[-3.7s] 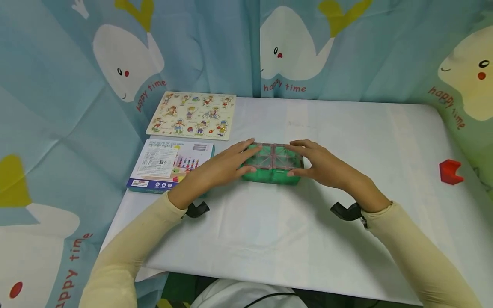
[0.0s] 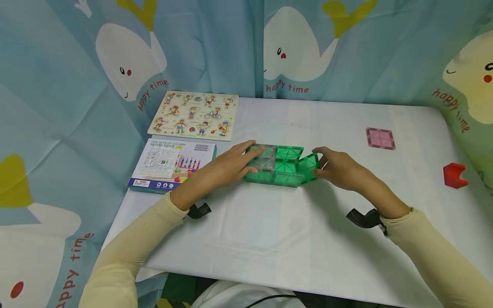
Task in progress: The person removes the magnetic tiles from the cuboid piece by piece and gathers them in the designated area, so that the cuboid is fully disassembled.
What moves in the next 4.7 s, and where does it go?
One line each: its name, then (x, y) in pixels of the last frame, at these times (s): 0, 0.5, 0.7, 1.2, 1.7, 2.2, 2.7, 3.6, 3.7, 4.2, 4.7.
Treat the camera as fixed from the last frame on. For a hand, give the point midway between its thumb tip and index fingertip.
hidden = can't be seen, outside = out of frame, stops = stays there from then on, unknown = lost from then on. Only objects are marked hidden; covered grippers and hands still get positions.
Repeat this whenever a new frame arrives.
green square magnetic tile: (309, 168) (336, 148) (354, 137) (354, 137) (349, 138) stops
green square magnetic tile: (288, 180) (288, 180) (288, 180) (288, 180) (288, 180) (288, 180) (288, 180) (291, 175) (297, 172) (327, 132) (319, 134)
right hand: (322, 161) (354, 143) (371, 132) (373, 132) (369, 134) (359, 132) (312, 173) (310, 178) (316, 172) (344, 128) (333, 126)

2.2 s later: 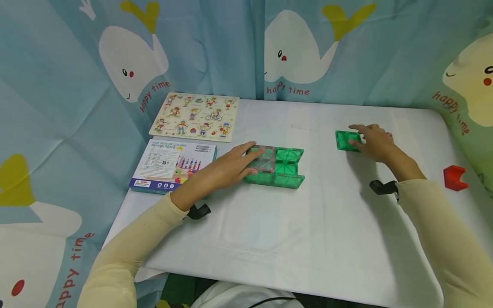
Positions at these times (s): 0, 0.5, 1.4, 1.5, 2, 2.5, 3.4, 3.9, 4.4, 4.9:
green square magnetic tile: (289, 181) (289, 181) (291, 176) (297, 173) (327, 133) (319, 136) stops
right hand: (359, 134) (312, 175) (310, 180) (316, 174) (344, 129) (333, 128) (326, 125) (304, 148) (302, 156) (301, 158)

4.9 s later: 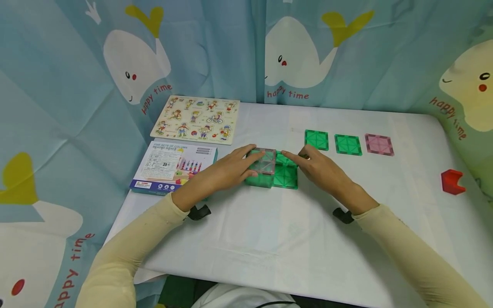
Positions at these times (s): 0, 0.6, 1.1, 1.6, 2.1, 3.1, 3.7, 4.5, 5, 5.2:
green square magnetic tile: (287, 158) (309, 150) (374, 148) (389, 168) stops
green square magnetic tile: (286, 176) (286, 176) (286, 176) (286, 176) (286, 176) (286, 176) (286, 177) (323, 172) (352, 169) (352, 169)
right hand: (301, 160) (325, 150) (394, 142) (404, 156) unknown

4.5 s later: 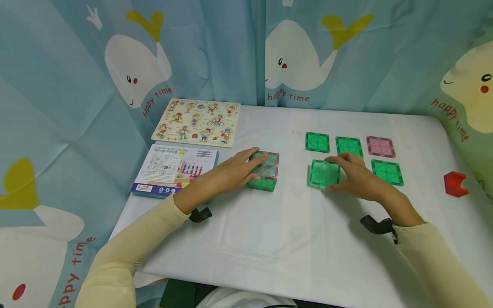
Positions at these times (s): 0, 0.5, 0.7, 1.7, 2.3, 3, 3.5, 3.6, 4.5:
green square magnetic tile: (324, 175) (354, 171) stops
pink square magnetic tile: (265, 164) (265, 164) (265, 164) (265, 164) (264, 165) (274, 160) (321, 158) (323, 160) (318, 167)
right hand: (334, 174) (365, 171) (364, 175) (287, 156) (277, 159) (292, 152) (337, 151) (339, 153) (333, 161)

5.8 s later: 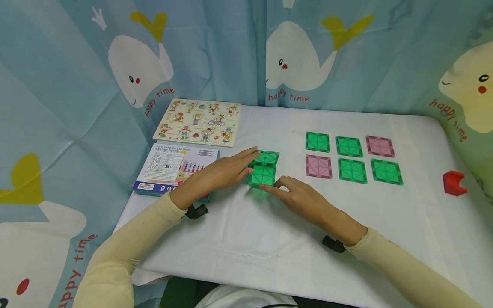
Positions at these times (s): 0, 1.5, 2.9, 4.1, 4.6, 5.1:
green square magnetic tile: (262, 184) (400, 207) stops
green square magnetic tile: (267, 157) (267, 157) (265, 157) (280, 150) (341, 160) (365, 198)
right hand: (281, 192) (415, 197) (284, 158) (294, 149) (357, 153) (382, 186)

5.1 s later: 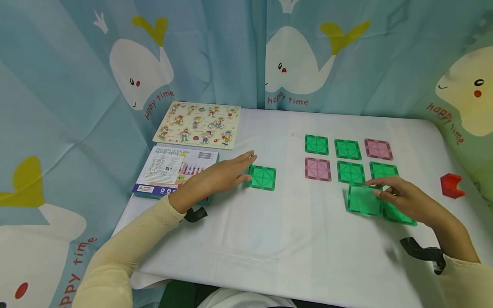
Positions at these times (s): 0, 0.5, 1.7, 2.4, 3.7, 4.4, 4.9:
green square magnetic tile: (262, 178) (262, 178) (262, 177) (263, 176) (322, 197) (320, 199) (313, 207)
right hand: (380, 189) (369, 195) (279, 176) (279, 171) (337, 187) (331, 190) (284, 176)

